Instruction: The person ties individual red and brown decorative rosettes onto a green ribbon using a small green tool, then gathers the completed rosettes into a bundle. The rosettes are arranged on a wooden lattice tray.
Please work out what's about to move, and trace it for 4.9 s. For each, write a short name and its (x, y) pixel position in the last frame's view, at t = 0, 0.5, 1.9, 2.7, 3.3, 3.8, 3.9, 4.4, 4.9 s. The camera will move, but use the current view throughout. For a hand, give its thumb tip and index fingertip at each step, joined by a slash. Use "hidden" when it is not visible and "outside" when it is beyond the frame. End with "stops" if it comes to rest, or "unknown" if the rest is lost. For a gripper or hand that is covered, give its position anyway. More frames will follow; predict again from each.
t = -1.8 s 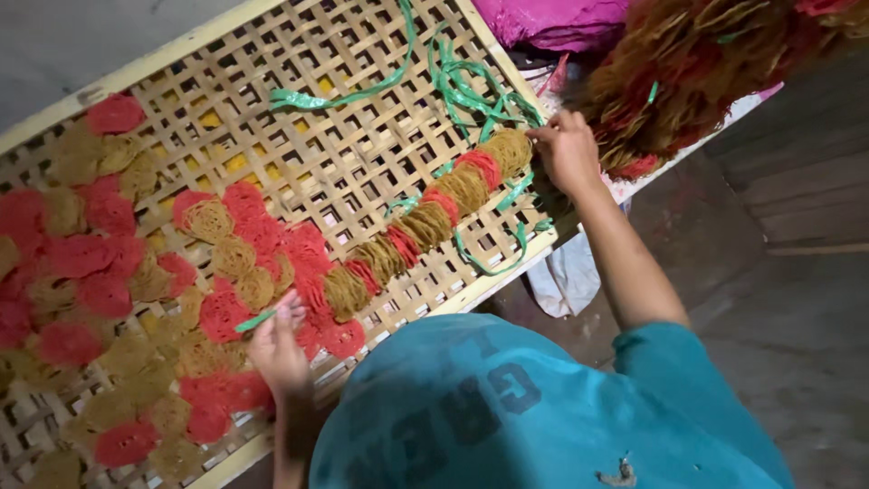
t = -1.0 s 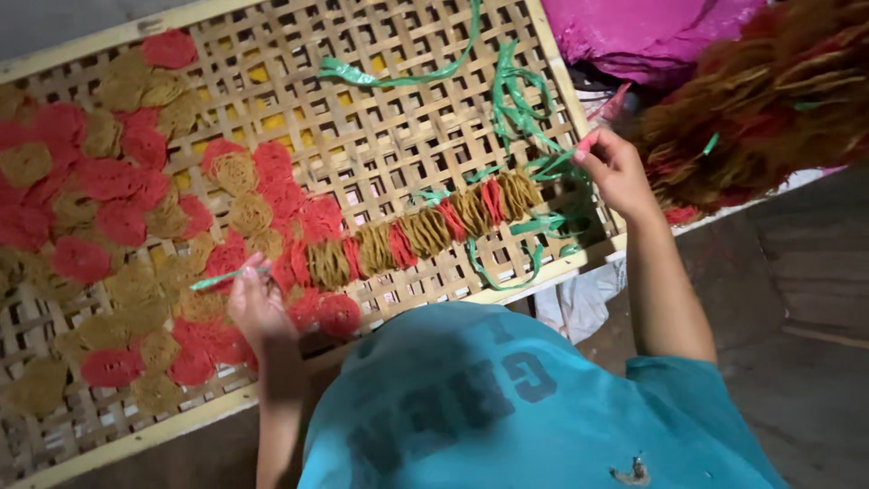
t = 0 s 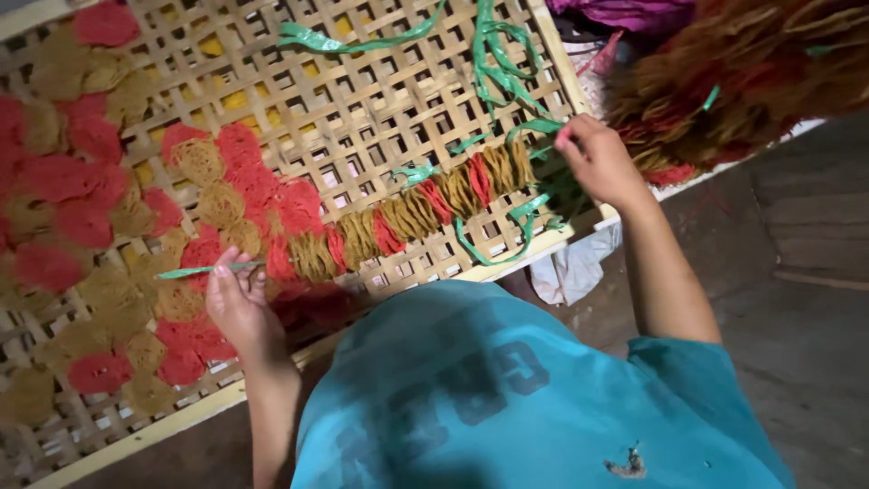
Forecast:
strung bundle of red and brown rosettes: (401, 217) (396, 167) (381, 192) (350, 185) (379, 182) (383, 196) (385, 202) (372, 204) (376, 189)
left hand: (219, 268)/(234, 253) (206, 225)/(221, 210) (384, 151)/(380, 134) (328, 129)/(336, 115) (306, 159)/(317, 153) (328, 161)/(339, 157) (315, 166)/(327, 163) (287, 171)/(295, 172) (372, 131)/(379, 128)
right hand: (556, 144)/(560, 143) (594, 74)/(583, 87) (399, 106)/(399, 105) (386, 185)/(376, 186) (469, 145)/(455, 162) (407, 177)/(399, 189) (424, 164)/(413, 174) (445, 164)/(438, 182) (386, 119)/(371, 84)

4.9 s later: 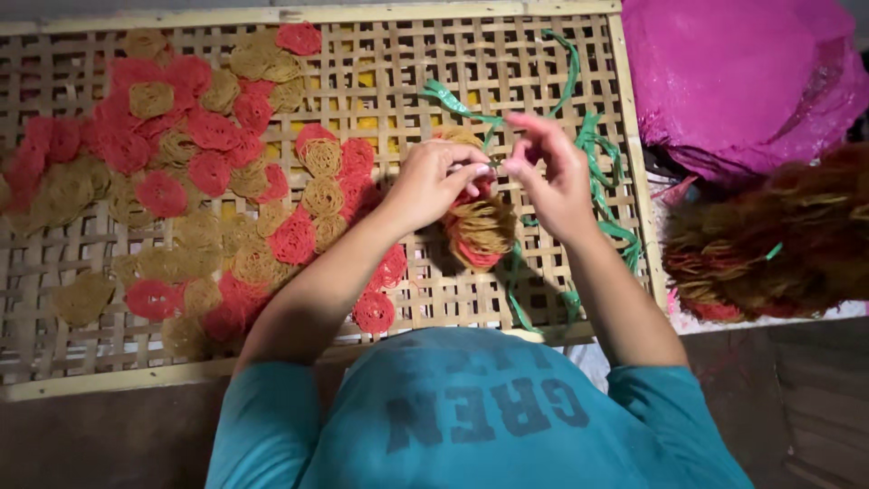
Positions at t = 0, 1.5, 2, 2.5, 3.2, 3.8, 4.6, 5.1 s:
strung bundle of red and brown rosettes: (471, 211) (413, 217) (426, 202) (428, 197) (448, 206) (448, 218) (448, 218) (455, 185)
left hand: (484, 167)/(489, 168) (424, 176)/(428, 164) (389, 176)/(390, 164) (383, 166)/(431, 185) (413, 169)/(451, 180) (404, 176)/(455, 182) (397, 168)/(455, 181) (388, 135)/(449, 141)
right hand: (504, 158)/(504, 130) (424, 228)/(434, 208) (477, 189)/(483, 193) (448, 212)/(448, 201) (465, 208)/(464, 204) (477, 188)/(485, 176) (484, 205)/(500, 182) (555, 186)/(529, 117)

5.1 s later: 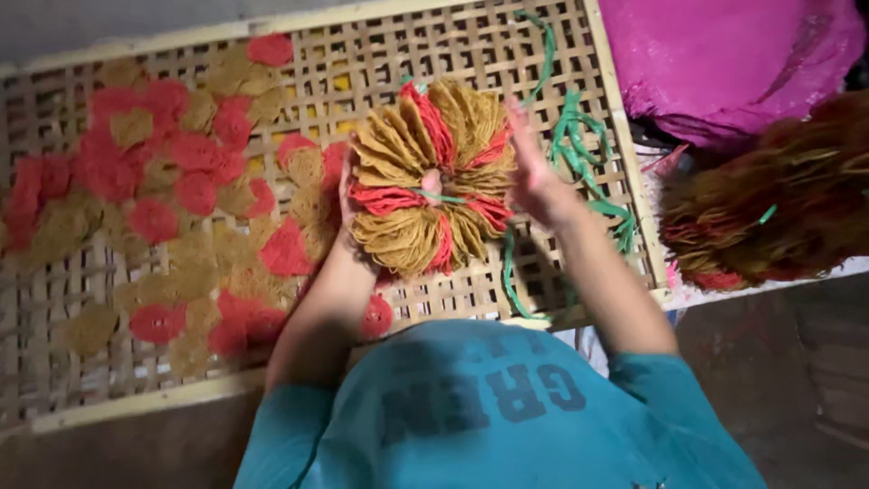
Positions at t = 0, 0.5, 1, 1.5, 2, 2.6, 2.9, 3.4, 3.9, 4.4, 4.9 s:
strung bundle of red and brown rosettes: (432, 179) (498, 174) outside (639, 81) (598, 29) outside outside outside outside stops
green plastic ribbon: (535, 90) (535, 90) (535, 90) (535, 90) (503, 77) (479, 120) (419, 137) (429, 135) (415, 114) (472, 175) (399, 221)
tangle of green plastic ribbons: (576, 139) (576, 139) (576, 139) (576, 139) (576, 139) (576, 139) (540, 117) (542, 139) stops
left hand: (360, 136)/(422, 135) (481, 125)/(500, 96) (695, 127)/(723, 52) (484, 174)/(498, 166) (497, 127)/(512, 100) (435, 195)/(446, 187) (379, 236)/(383, 226) (393, 230)/(401, 216) (378, 218)/(389, 206) (409, 244)/(414, 222) (316, 292)/(316, 290)
right hand: (530, 170)/(500, 102) (557, 197)/(565, 141) outside (710, 21)/(650, 28) outside (532, 75)/(582, 21) (532, 156)/(528, 149) (478, 53)/outside (475, 60)/(521, 5) (481, 166)/(461, 176) (500, 152)/(489, 148)

